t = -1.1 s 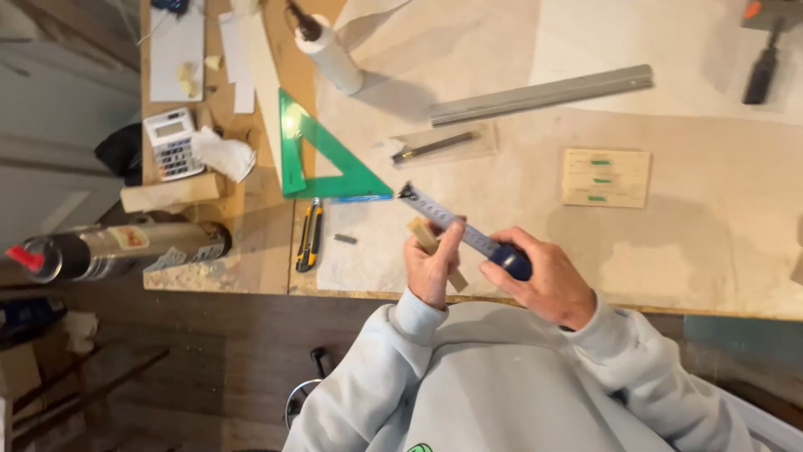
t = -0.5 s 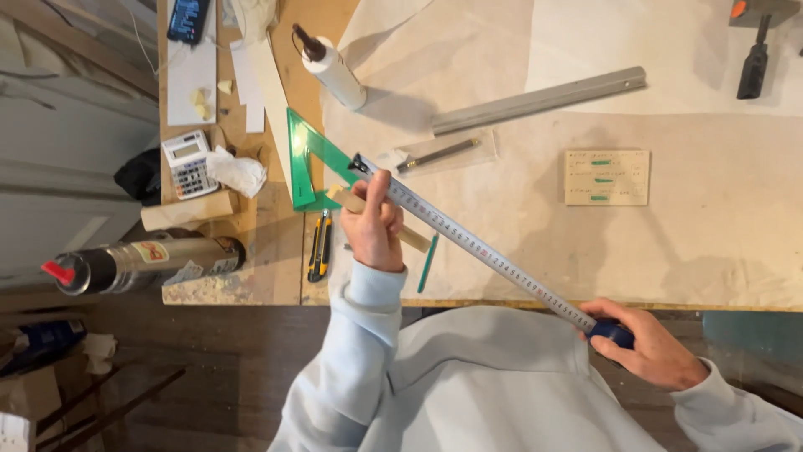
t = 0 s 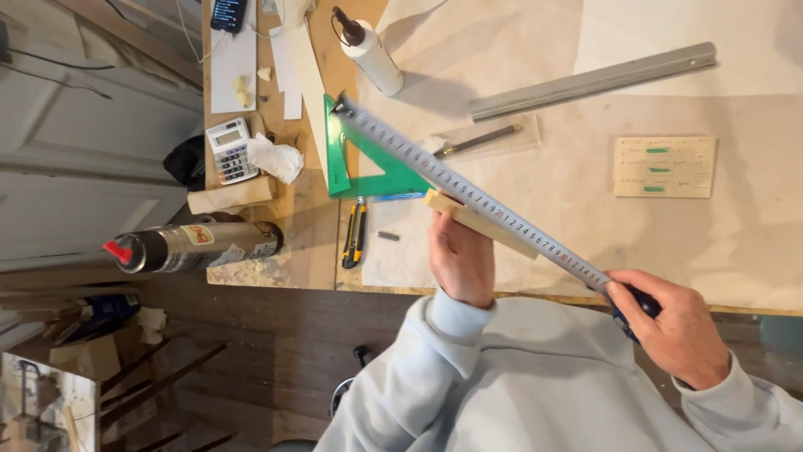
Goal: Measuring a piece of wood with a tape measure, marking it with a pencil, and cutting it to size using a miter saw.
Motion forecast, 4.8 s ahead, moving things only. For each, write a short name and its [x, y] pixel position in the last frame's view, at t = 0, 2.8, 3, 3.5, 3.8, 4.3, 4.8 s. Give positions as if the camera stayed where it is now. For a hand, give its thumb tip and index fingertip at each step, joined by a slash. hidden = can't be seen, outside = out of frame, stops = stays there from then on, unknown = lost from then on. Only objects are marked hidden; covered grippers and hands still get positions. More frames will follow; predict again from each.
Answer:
blue tape measure: [637, 305] [774, 336] [799, 346] [792, 343] [782, 339] [762, 333] [750, 335]
thin wooden strip: [482, 225] [493, 246] [493, 236] [485, 235] [482, 235] [478, 240] [474, 242]
left hand: [445, 214]/[454, 187] [437, 241]/[446, 227] [433, 230]/[438, 212] [422, 230]/[426, 214] [421, 230]/[425, 214] [422, 237]/[422, 223] [418, 239]/[420, 225]
right hand: [614, 293]/[605, 284] [720, 308]/[716, 292] [733, 307]/[722, 291] [726, 304]/[719, 287] [720, 298]/[709, 283] [712, 299]/[699, 285] [704, 294]/[691, 287]

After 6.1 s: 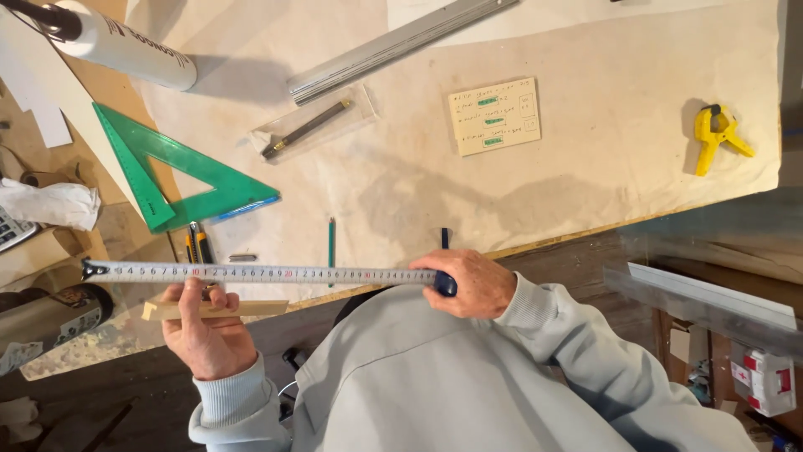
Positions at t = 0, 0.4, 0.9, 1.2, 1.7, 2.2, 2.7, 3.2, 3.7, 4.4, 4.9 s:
blue tape measure: [444, 284] [473, 228] [470, 203] [483, 201] [479, 178] stops
thin wooden strip: [216, 309] [229, 312] [282, 323] [313, 308] [342, 292] [395, 284] [402, 285] [262, 373] outside outside outside
left hand: [188, 283]/[173, 285] [185, 323]/[185, 301] [252, 330]/[245, 308] [281, 321]/[268, 296] [313, 318]/[296, 293] [357, 301]/[338, 277] [352, 316]/[332, 305] [218, 419]/[186, 425] outside outside outside
right hand: [430, 290]/[413, 271] [462, 217]/[450, 199] [463, 203]/[451, 185] [463, 211]/[455, 184] [445, 248]/[433, 212] [446, 280]/[430, 261] [447, 278]/[430, 261] [321, 338]/[304, 325] outside/[190, 443] outside outside

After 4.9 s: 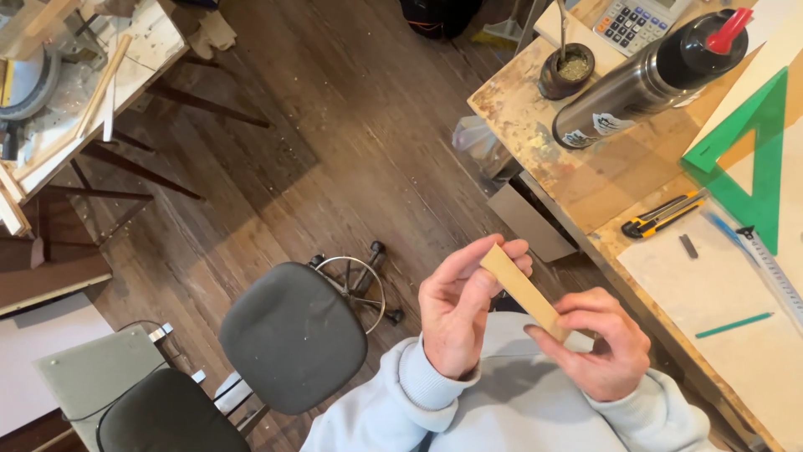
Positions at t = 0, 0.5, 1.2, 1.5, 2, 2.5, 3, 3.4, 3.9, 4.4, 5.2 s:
thin wooden strip: [524, 293] [516, 305] [616, 323] [680, 329] outside [645, 335] [686, 335] outside outside outside outside
wooden sanding block: [580, 38] [580, 38] [580, 38] [580, 38] [580, 38] [578, 94] outside [763, 275] outside outside outside
left hand: [487, 278]/[495, 241] [484, 261]/[503, 230] [593, 293]/[583, 260] [629, 283]/[615, 254] [530, 55]/[551, 26] [532, 87]/[567, 71] outside [673, 289]/[739, 279] outside outside outside
right hand: [530, 335]/[565, 322] [534, 370]/[552, 359] [647, 376]/[629, 320] [653, 318]/[664, 285] [750, 283]/[781, 268] [613, 308]/[631, 297] [655, 309]/[682, 299] outside outside outside outside

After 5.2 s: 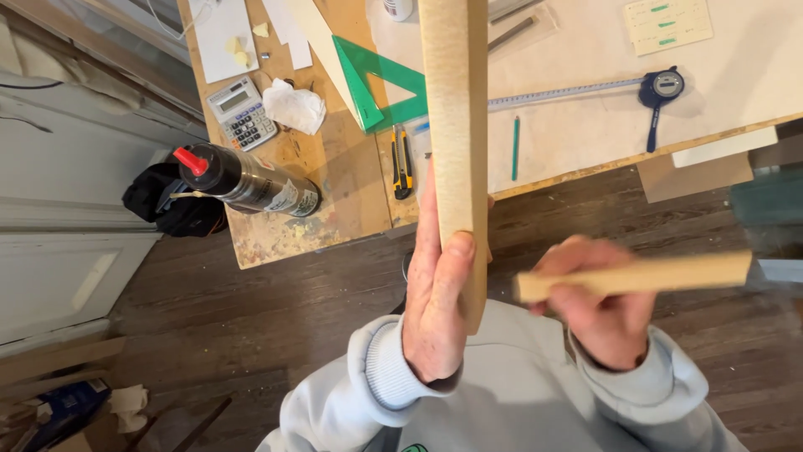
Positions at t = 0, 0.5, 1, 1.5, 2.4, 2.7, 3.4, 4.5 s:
thin wooden strip: [634, 276] [667, 229] [660, 240] [627, 318] [680, 243] [675, 251] [639, 275] [510, 384]
wooden sanding block: [457, 151] [508, 169] [498, 166] [467, 148] [524, 185] [521, 181] [464, 155] [397, 342]
left hand: [466, 244]/[443, 157] [500, 265]/[489, 175] [492, 265]/[479, 176] [473, 241]/[452, 152] [512, 277]/[508, 186] [511, 274]/[503, 184] [468, 238]/[455, 160] [443, 343]/[430, 267]
right hand: [550, 293]/[550, 270] [582, 239]/[588, 204] [553, 245]/[554, 219] [523, 325]/[527, 305] [576, 245]/[580, 217] [571, 252]/[573, 226] [582, 288]/[580, 258] [471, 358]/[472, 353]

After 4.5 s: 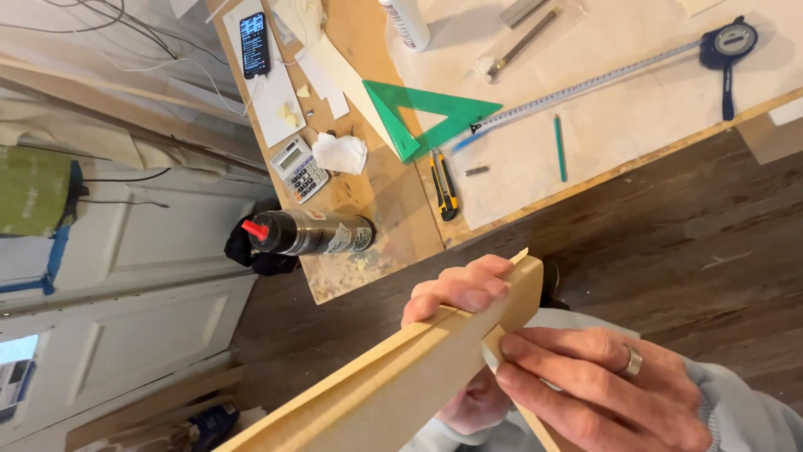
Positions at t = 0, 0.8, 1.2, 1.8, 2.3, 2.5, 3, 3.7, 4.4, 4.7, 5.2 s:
thin wooden strip: [532, 411] [562, 404] [660, 334] [679, 282] [681, 287] [685, 296] [676, 361] [690, 266] [651, 423] [662, 411] [743, 379]
wooden sanding block: [395, 377] [407, 369] [351, 318] [526, 218] [535, 223] [541, 223] [553, 217] [542, 220] [520, 203] [536, 221] [527, 228]
left hand: [455, 373]/[430, 303] [464, 382]/[427, 303] [442, 323]/[402, 228] [493, 265]/[535, 234] [493, 266]/[540, 239] [501, 269]/[548, 237] [506, 277]/[546, 227] [496, 269]/[546, 235] [472, 265]/[526, 230] [516, 325]/[543, 254] [529, 330]/[539, 262]
right hand: [494, 385]/[489, 381] [518, 370]/[500, 344] [558, 294]/[565, 262] [572, 275]/[589, 252] [556, 264]/[561, 255] [566, 273]/[571, 262] [554, 328]/[561, 322] [572, 254]/[588, 238] [607, 421]/[606, 407] [613, 409]/[613, 408] [650, 388]/[673, 354]

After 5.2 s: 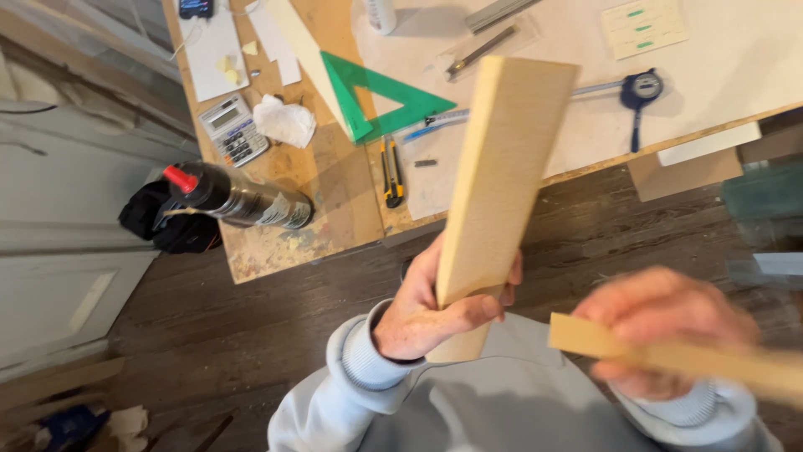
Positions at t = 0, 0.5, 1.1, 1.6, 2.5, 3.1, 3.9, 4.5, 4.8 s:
thin wooden strip: [684, 358] [660, 254] [638, 255] [630, 262] [572, 285] [614, 297] [550, 258] [534, 253] [527, 303]
wooden sanding block: [499, 207] [468, 195] [467, 183] [451, 202] [489, 203] [466, 198] [439, 170] [422, 159] [404, 184]
left hand: [492, 310]/[507, 243] [516, 299]/[508, 239] [547, 297]/[531, 247] [537, 302]/[529, 258] [451, 236]/[498, 216] [435, 223]/[490, 225] [451, 224]/[430, 164] [434, 217]/[434, 167] [406, 215]/[396, 177]
right hand: [602, 367]/[623, 336] [624, 245]/[621, 245] [615, 244]/[608, 250] [617, 254]/[602, 261] [514, 265]/[530, 254] [609, 242]/[597, 241] [487, 225]/[492, 198] [472, 220]/[470, 193] [485, 293]/[477, 269]

